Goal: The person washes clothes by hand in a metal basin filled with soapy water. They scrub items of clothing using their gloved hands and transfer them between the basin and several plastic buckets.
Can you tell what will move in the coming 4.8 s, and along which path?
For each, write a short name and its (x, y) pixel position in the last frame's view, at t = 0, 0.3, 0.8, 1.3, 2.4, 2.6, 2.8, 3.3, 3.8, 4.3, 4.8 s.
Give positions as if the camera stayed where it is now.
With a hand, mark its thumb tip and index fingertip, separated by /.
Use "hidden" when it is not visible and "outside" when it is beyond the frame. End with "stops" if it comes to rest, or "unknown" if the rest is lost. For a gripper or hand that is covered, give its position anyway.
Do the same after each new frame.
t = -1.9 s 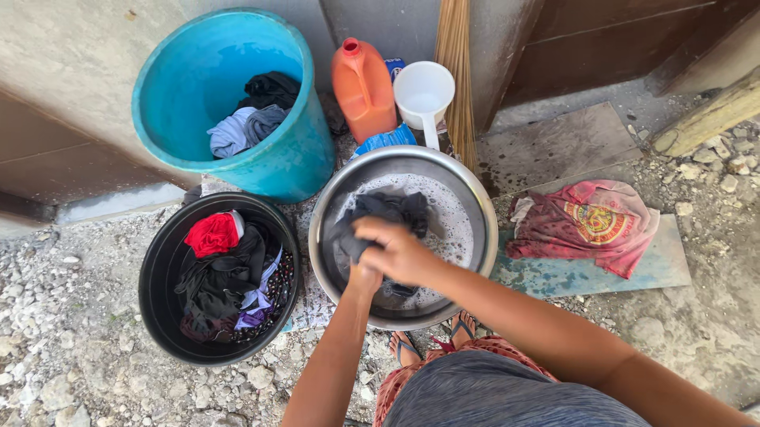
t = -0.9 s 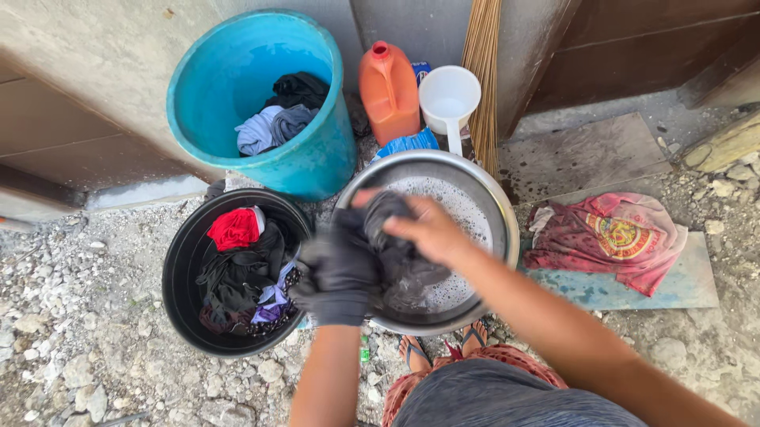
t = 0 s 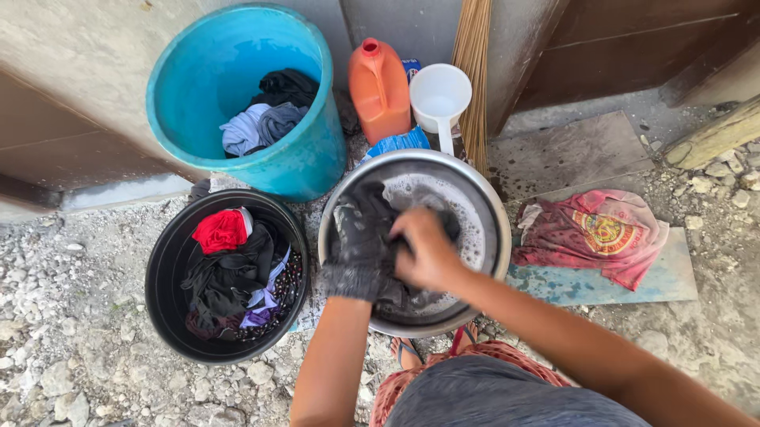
dark gray garment: (374, 243) (381, 236) (400, 246) (409, 242) (381, 172) (403, 107) (435, 193) (428, 199) (398, 224) (383, 220) (413, 222)
left hand: (369, 204)/(377, 189) (379, 197)/(389, 186) (381, 304)/(380, 303) (429, 320)/(419, 311) (419, 247)/(371, 197) (404, 232)/(394, 222) (366, 232)/(356, 213) (421, 219)/(413, 170) (339, 250)/(364, 225) (342, 207)/(357, 194) (371, 210)/(387, 203)
right hand: (394, 253)/(396, 227) (396, 253)/(393, 233) (455, 264)/(434, 257) (437, 307)/(431, 290) (376, 143)/(365, 128) (452, 47)/(430, 39) (470, 159)/(463, 152) (401, 255)/(400, 221) (418, 205)/(400, 204) (422, 258)/(404, 249) (442, 202)/(426, 205)

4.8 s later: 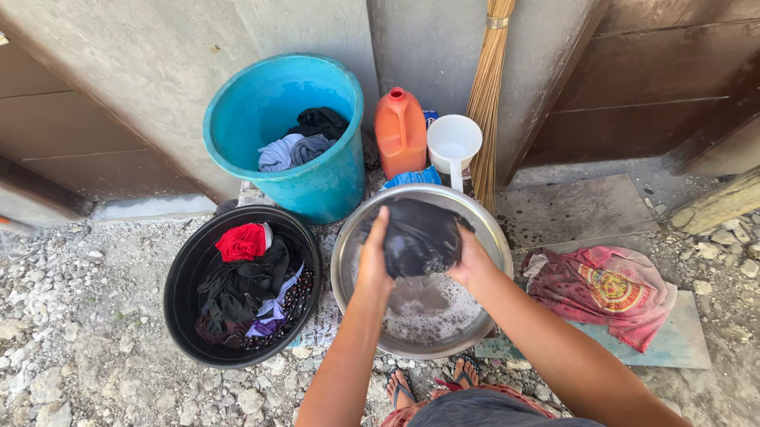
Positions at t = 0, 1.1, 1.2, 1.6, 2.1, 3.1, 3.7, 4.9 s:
dark gray garment: (420, 236) (405, 273) (408, 256) (394, 193) (299, 116) (309, 129) stops
black garment: (240, 287) (240, 287) (240, 287) (240, 287) (240, 287) (245, 280) (444, 243) (405, 271)
left hand: (386, 213)/(400, 211) (412, 239)/(416, 239) (409, 230)/(419, 235) (351, 178)/(367, 173) (248, 115)/(256, 132) (271, 266)/(258, 269) (421, 230)/(412, 210) (406, 323)/(403, 313)
right hand: (448, 218)/(434, 220) (401, 286)/(400, 265) (401, 259)/(395, 235) (456, 204)/(436, 219) (447, 261)/(442, 269) (443, 272)/(440, 278) (425, 233)/(419, 225) (431, 313)/(426, 299)

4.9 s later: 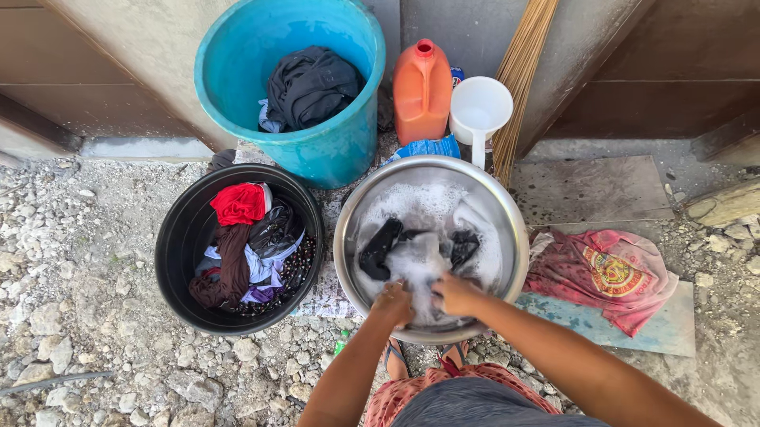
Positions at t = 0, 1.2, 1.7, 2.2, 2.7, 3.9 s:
black garment: (413, 253) (456, 274) (463, 275) (425, 231) (453, 254) (435, 233)
left hand: (410, 310)/(408, 298) (427, 264)/(431, 266) (434, 232)/(436, 234) (376, 199)/(382, 195) (443, 221)/(448, 225) (389, 210)/(404, 210)
right hand: (439, 303)/(434, 286) (458, 249)/(436, 252) (425, 231)/(410, 222) (455, 232)/(456, 207) (436, 208)/(442, 204) (451, 232)/(439, 204)

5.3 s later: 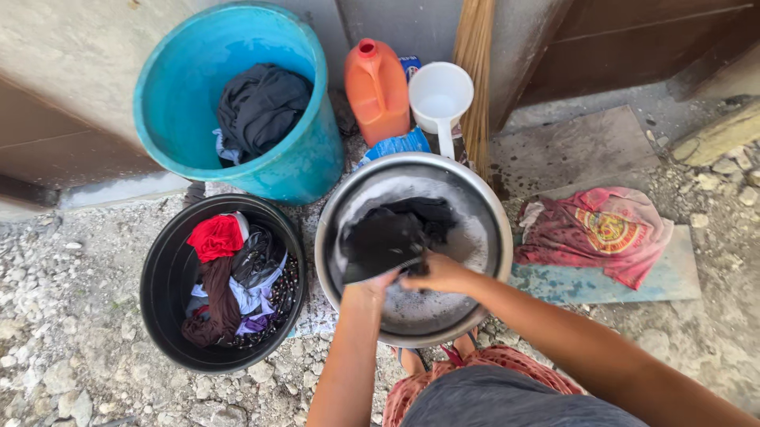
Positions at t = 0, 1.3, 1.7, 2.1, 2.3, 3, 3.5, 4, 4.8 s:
black garment: (392, 238) (392, 260) (408, 250) (389, 240) (370, 243) (383, 243) (406, 240) (415, 248) (380, 230)
left hand: (388, 223)/(403, 223) (392, 216)/(407, 211) (413, 216)/(430, 213) (379, 214)/(398, 209) (350, 224)/(368, 214) (361, 230)/(380, 218) (390, 229)/(409, 223) (398, 229)/(418, 224) (326, 208)/(356, 193)
right hand: (409, 278)/(414, 246) (367, 253)/(377, 229) (400, 216)/(410, 201) (404, 279)/(410, 224) (408, 237)/(400, 229) (426, 254)/(430, 225) (374, 248)/(374, 247) (410, 197)/(428, 210) (437, 236)/(428, 208)

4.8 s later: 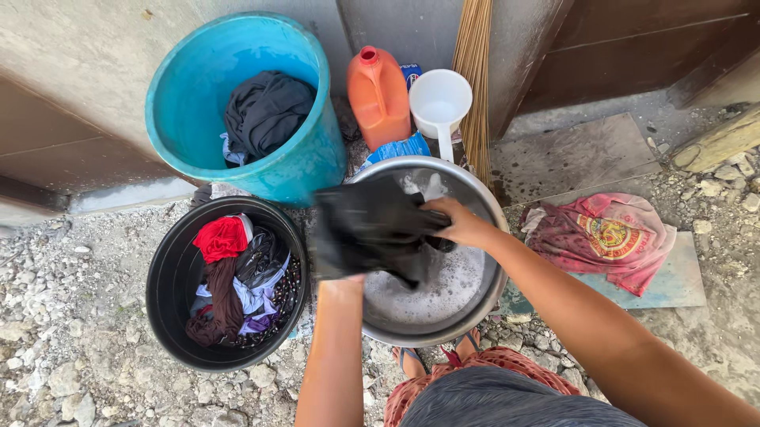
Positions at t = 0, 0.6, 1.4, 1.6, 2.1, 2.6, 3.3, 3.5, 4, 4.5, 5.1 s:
black garment: (374, 228) (415, 268) (388, 242) (384, 252) (370, 251) (396, 265) (386, 247) (360, 240) (390, 261) (395, 251) (345, 254)
left hand: (322, 205)/(350, 191) (397, 228)/(413, 224) (388, 232)/(402, 228) (376, 226)/(391, 220) (344, 222)/(363, 215) (399, 222)/(414, 223) (361, 211)/(383, 212) (306, 203)/(332, 194) (388, 215)/(372, 223) (390, 218)/(410, 214) (284, 234)/(307, 213)
right hand: (429, 235)/(421, 208) (379, 242)/(383, 224) (413, 187)/(402, 166) (423, 207)/(413, 191) (402, 231)/(385, 211) (388, 223)/(395, 221) (419, 256)/(410, 219) (417, 240)/(418, 222) (371, 238)/(378, 222) (410, 209)/(422, 187) (415, 256)/(413, 230)

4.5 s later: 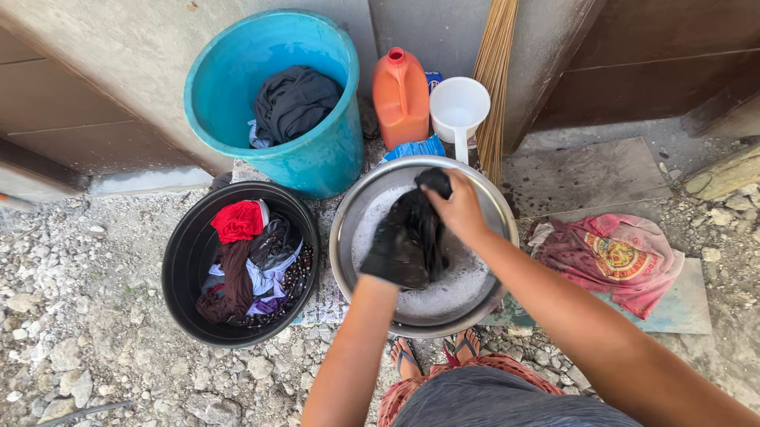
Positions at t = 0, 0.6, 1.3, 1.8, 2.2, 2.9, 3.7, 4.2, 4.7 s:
black garment: (407, 237) (361, 234) (415, 226) (418, 217) (418, 220) (394, 264) (404, 253) (405, 258) (393, 246)
left hand: (404, 205)/(424, 203) (306, 208)/(329, 190) (405, 219)/(419, 217) (399, 197)/(411, 195) (368, 230)/(369, 223) (393, 215)/(410, 207) (387, 219)/(405, 207) (411, 214)/(429, 206) (373, 196)/(397, 185)
right hand: (425, 197)/(438, 177) (427, 242)/(426, 218) (399, 233)/(416, 232) (413, 248)/(422, 208) (479, 179)/(483, 173) (390, 234)/(384, 214) (371, 260)/(380, 241) (406, 210)/(412, 211) (394, 271)/(393, 268)

